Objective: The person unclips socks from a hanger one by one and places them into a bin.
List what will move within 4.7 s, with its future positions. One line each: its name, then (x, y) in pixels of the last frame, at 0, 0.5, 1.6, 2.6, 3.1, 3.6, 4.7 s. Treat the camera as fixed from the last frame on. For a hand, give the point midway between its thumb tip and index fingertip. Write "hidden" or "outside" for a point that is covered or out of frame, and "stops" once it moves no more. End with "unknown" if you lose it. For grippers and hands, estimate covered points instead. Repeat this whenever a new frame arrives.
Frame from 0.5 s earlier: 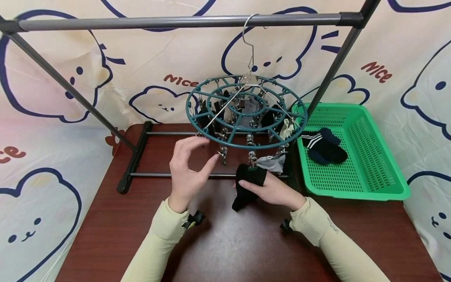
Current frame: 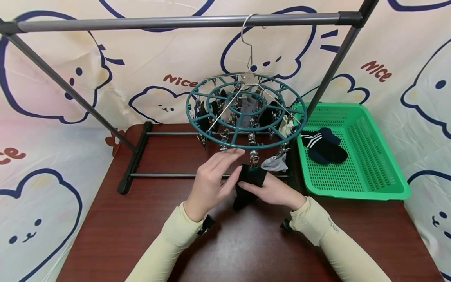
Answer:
black sock: (249, 185) (247, 187) (247, 188) (246, 191) (247, 191) (251, 192) (311, 159)
left hand: (238, 160) (246, 153) (250, 162) (250, 164) (244, 158) (240, 156) (226, 152)
right hand: (232, 179) (230, 184) (229, 181) (230, 183) (231, 186) (235, 194) (290, 157)

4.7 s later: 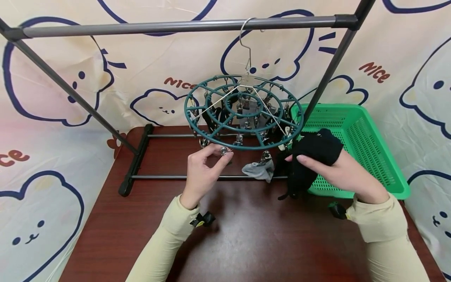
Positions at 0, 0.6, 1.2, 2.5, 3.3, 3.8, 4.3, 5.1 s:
black sock: (310, 159) hidden (337, 138) (318, 154) (320, 158) stops
left hand: (227, 153) (224, 152) (222, 151) (223, 152) (223, 152) (222, 152) (222, 152) (216, 153)
right hand: (290, 157) (326, 126) (329, 122) (315, 131) (324, 135) (324, 145) (324, 147) (314, 127)

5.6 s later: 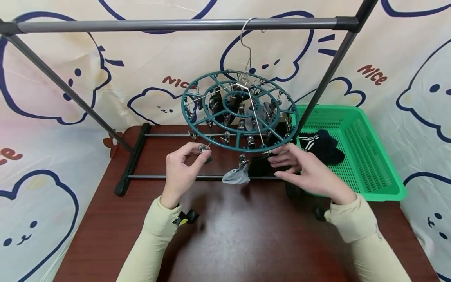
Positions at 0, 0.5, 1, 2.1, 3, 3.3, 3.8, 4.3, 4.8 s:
light gray sock: (237, 175) (237, 175) (239, 180) (249, 185) (249, 186) (249, 186) (249, 188) stops
left hand: (206, 151) (202, 150) (205, 152) (240, 161) (244, 166) (244, 167) (242, 165) (241, 163) (238, 162)
right hand: (270, 165) (237, 169) (229, 180) (232, 182) (234, 184) (233, 184) (233, 188) (235, 189) (241, 191)

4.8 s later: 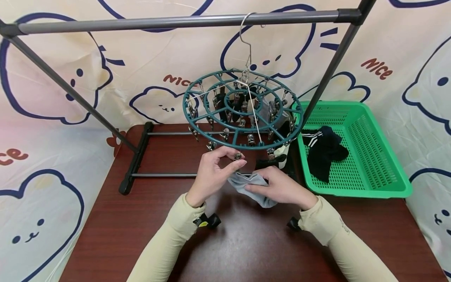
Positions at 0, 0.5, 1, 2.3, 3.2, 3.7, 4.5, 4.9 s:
light gray sock: (252, 188) (268, 178) (295, 166) (347, 127) (354, 133) (352, 135) (344, 137) (339, 139)
left hand: (239, 160) (236, 159) (230, 157) (220, 152) stops
right hand: (243, 189) (261, 179) (289, 168) (339, 127) (347, 130) (346, 134) (346, 141) (337, 142)

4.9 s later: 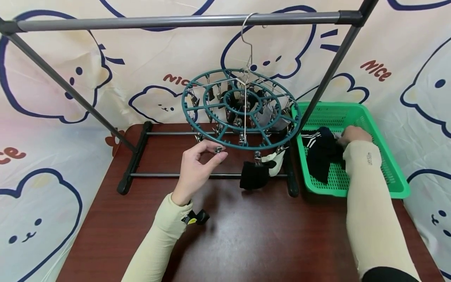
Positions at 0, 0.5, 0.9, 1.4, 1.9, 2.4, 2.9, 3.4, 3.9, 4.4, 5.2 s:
light gray sock: (339, 139) (340, 144) (337, 146) stops
black sock: (254, 175) (254, 175) (254, 175) (254, 175) (254, 175) (254, 175) (254, 175) (254, 175) (254, 175) (239, 177) (232, 181)
left hand: (220, 151) (220, 152) (219, 151) (219, 152) (219, 152) (217, 151) (212, 150) (208, 147) (204, 145) stops
right hand: (336, 143) (334, 136) (331, 142) (328, 145) (327, 144) (330, 138) (324, 120) (287, 163) (254, 172) (237, 172) (232, 179)

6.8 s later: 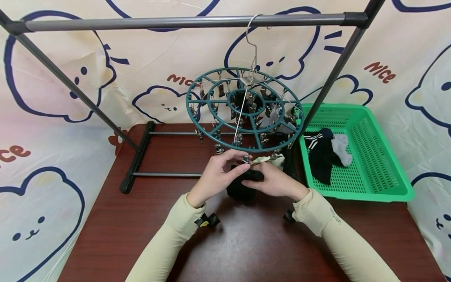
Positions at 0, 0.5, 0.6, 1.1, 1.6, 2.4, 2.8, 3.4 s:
black sock: (242, 185) (242, 184) (243, 184) (243, 185) (244, 187) (248, 196) (251, 194) (265, 184)
right hand: (236, 177) (236, 176) (236, 176) (236, 178) (237, 180) (244, 194) (245, 192) (259, 182)

